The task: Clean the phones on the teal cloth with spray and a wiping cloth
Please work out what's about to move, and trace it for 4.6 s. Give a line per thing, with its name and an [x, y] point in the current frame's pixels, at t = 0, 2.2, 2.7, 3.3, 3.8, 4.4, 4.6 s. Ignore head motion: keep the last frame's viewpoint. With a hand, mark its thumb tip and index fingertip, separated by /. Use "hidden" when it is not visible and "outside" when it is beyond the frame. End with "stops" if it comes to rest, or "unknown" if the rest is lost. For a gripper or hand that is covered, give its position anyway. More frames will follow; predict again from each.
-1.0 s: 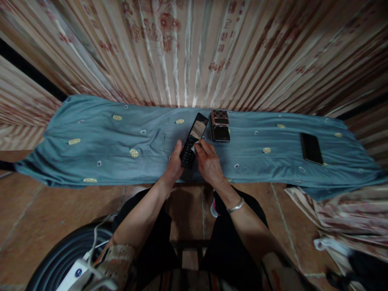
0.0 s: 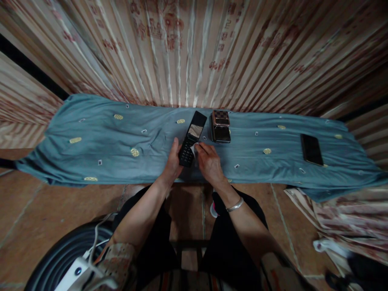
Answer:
black flip phone: [192, 139] [197, 139] [191, 137] [184, 136] [183, 135] [190, 137] [193, 138]
small white wiping cloth: [195, 149] [189, 151] [183, 153] [184, 156] [187, 157] [190, 152] [189, 151]
left hand: [177, 135]/[194, 139] [183, 141]/[194, 139] [177, 139]/[193, 137] [170, 134]/[190, 138] [167, 133]/[186, 136] [177, 134]/[193, 139] [179, 140]/[195, 138]
right hand: [199, 152]/[192, 145] [195, 156]/[186, 148] [188, 162]/[178, 155] [188, 163]/[180, 156] [191, 160]/[183, 154] [195, 157]/[188, 150] [194, 157]/[187, 149]

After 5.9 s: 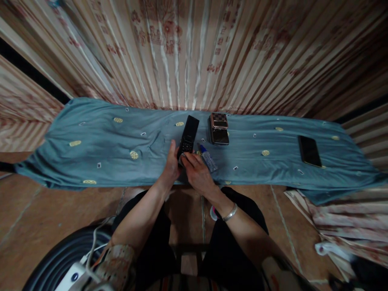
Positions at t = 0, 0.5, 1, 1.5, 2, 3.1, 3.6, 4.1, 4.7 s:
black flip phone: [188, 140] [196, 143] [195, 143] [194, 143] [197, 143] [203, 152] [205, 151] [202, 148] [195, 141]
small white wiping cloth: [181, 159] [188, 152] [193, 148] [186, 152] [188, 152] [217, 132] [223, 134] [214, 141] [199, 152]
left hand: [174, 139]/[191, 141] [185, 143]/[193, 144] unknown
right hand: [187, 166]/[178, 157] [193, 158]/[186, 149] [197, 154]/[190, 145] [191, 161]/[182, 151] [192, 159]/[183, 150] [219, 136]/[216, 126] [226, 135]/[221, 129] [215, 138]/[210, 140] [201, 149]/[200, 154]

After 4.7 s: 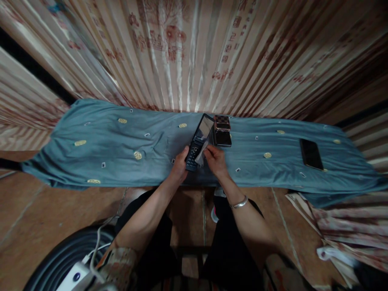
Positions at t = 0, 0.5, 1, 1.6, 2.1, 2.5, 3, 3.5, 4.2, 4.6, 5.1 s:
black flip phone: [199, 142] [189, 139] [183, 141] [188, 143] [191, 142] [203, 144] [202, 147] [196, 144] [191, 141] [190, 140] [194, 144]
small white wiping cloth: [202, 154] [192, 164] [191, 164] [186, 161] [188, 157] [195, 148] [195, 148] [187, 156] [183, 161] [185, 161] [195, 154]
left hand: [190, 143]/[196, 151] [179, 138]/[193, 144] [172, 139]/[189, 142] [178, 141]/[195, 145] [181, 146]/[196, 144] [191, 151]/[199, 148] [187, 148]/[205, 146] [181, 147]/[195, 150] [175, 141]/[194, 143] [173, 140]/[192, 143] [178, 143]/[196, 145]
right hand: [204, 150]/[203, 155] [193, 159]/[196, 166] [192, 163]/[189, 162] [187, 163]/[183, 159] [188, 160]/[186, 156] [196, 149]/[194, 146] [199, 150]/[194, 145] [191, 159]/[183, 154] [187, 165]/[178, 161] [189, 165]/[182, 162] [199, 156]/[193, 154]

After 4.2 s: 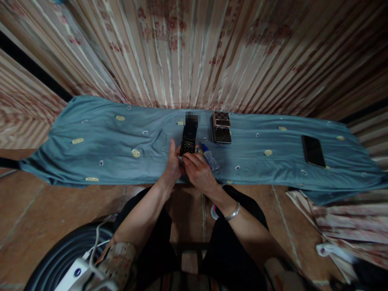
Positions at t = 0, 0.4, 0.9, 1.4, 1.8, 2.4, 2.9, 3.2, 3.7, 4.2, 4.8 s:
black flip phone: [189, 138] [188, 137] [193, 141] [198, 144] [201, 145] [194, 140] [189, 137] [187, 137] [202, 144] [212, 153] [204, 152]
small white wiping cloth: [181, 159] [183, 159] [194, 152] [197, 148] [194, 149] [184, 157] [181, 161] [189, 158] [217, 152] [233, 147] [219, 157]
left hand: [173, 139]/[193, 141] [172, 137]/[190, 140] [176, 140]/[195, 142] [185, 140]/[201, 144] [188, 142]/[203, 146] [179, 139]/[193, 147] [172, 139]/[192, 142] [170, 136]/[190, 141] [185, 140]/[202, 146] [200, 153]/[211, 156] [194, 144]/[204, 143]
right hand: [185, 163]/[177, 159] [188, 163]/[180, 160] [197, 154]/[191, 151] [201, 151]/[195, 146] [199, 152]/[193, 146] [189, 161]/[181, 155] [186, 166]/[178, 161] [194, 159]/[187, 157] [222, 138]/[218, 139] [236, 137]/[231, 140] [221, 153]/[216, 146]

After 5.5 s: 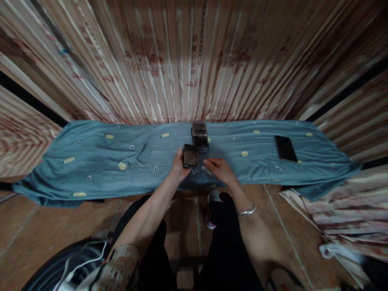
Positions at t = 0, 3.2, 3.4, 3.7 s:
black flip phone: [190, 156] [204, 144] stops
small white wiping cloth: [206, 169] [213, 162] stops
left hand: [181, 148]/[193, 148] [202, 150]/[198, 146] [198, 150]/[194, 147] [189, 152]/[187, 149]
right hand: [202, 161]/[203, 168] [208, 150]/[208, 151] stops

